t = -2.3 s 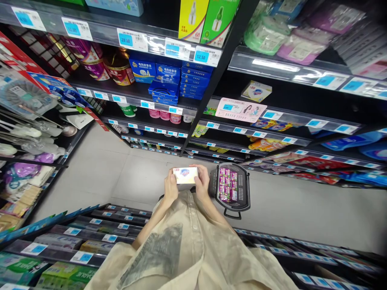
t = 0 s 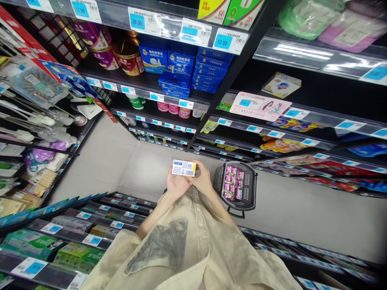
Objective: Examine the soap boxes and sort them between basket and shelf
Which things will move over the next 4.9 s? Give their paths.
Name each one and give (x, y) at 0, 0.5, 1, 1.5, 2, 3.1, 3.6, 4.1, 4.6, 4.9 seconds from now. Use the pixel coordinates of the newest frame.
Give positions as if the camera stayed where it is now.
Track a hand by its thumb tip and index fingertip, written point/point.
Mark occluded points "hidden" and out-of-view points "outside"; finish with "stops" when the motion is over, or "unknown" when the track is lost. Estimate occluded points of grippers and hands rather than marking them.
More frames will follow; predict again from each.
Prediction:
white and yellow Safeguard soap box: (184, 168) (187, 170) (191, 173) (195, 175) (194, 175) (190, 166) (194, 173) (194, 175) (193, 173) (194, 167)
left hand: (173, 163)/(188, 160) (183, 171)/(188, 162) (199, 184)/(180, 161) (199, 185)/(185, 165) (199, 185)/(186, 166) (193, 178)/(192, 172) (190, 182)/(185, 172) (189, 182)/(188, 173) (188, 180)/(188, 171) (192, 177)/(188, 167)
right hand: (189, 176)/(189, 162) (189, 174)/(191, 158) (197, 167)/(192, 165) (204, 164)/(195, 168) (203, 163)/(196, 167) (195, 170)/(196, 167) (199, 170)/(199, 164) (200, 171)/(201, 164) (196, 172)/(200, 162) (193, 174)/(201, 159)

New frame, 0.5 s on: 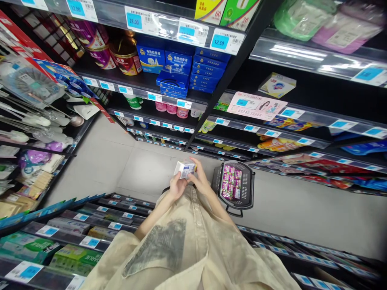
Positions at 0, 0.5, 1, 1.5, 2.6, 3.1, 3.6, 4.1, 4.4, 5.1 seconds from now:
white and yellow Safeguard soap box: (185, 170) (189, 173) (193, 175) (193, 174) (188, 166) (192, 172) (193, 174) (191, 173) (193, 166) (193, 178)
left hand: (181, 170)/(187, 162) (197, 184)/(178, 160) (198, 185)/(183, 165) (197, 184)/(184, 166) (191, 178)/(190, 172) (188, 181)/(184, 172) (187, 182)/(186, 172) (186, 180)/(186, 171) (190, 177)/(186, 167) (197, 186)/(186, 166)
right hand: (187, 174)/(189, 158) (195, 167)/(190, 165) (202, 164)/(193, 168) (201, 163)/(194, 167) (193, 170)/(194, 166) (197, 169)/(197, 164) (199, 171)/(199, 164) (194, 172)/(198, 162) (192, 173)/(199, 159) (202, 166)/(189, 169)

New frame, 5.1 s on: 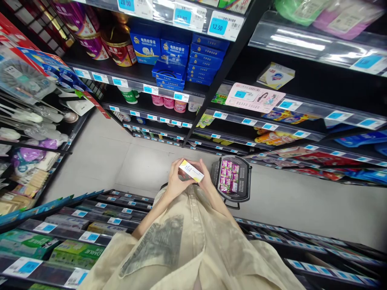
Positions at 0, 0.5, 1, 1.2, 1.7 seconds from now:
white and yellow Safeguard soap box: (191, 171) (194, 173) (186, 171) (186, 170) (178, 173)
left hand: (196, 179)/(184, 159) (189, 173)/(187, 161) (180, 168)/(179, 166) (178, 166)/(181, 169) (170, 164)/(184, 169)
right hand: (200, 159)/(187, 162) (202, 159)/(191, 166) (192, 164)/(186, 161) (189, 171)/(188, 160) (176, 181)/(176, 166)

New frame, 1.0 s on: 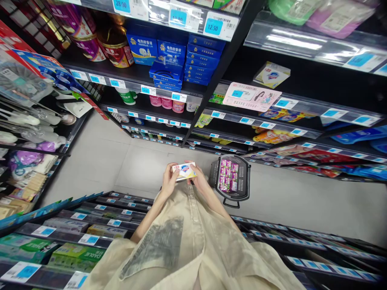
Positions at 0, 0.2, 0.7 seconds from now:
left hand: (179, 168)/(177, 166) (177, 166)/(180, 169) (168, 164)/(182, 169)
right hand: (191, 164)/(184, 161) (187, 171)/(186, 160) (175, 181)/(175, 166)

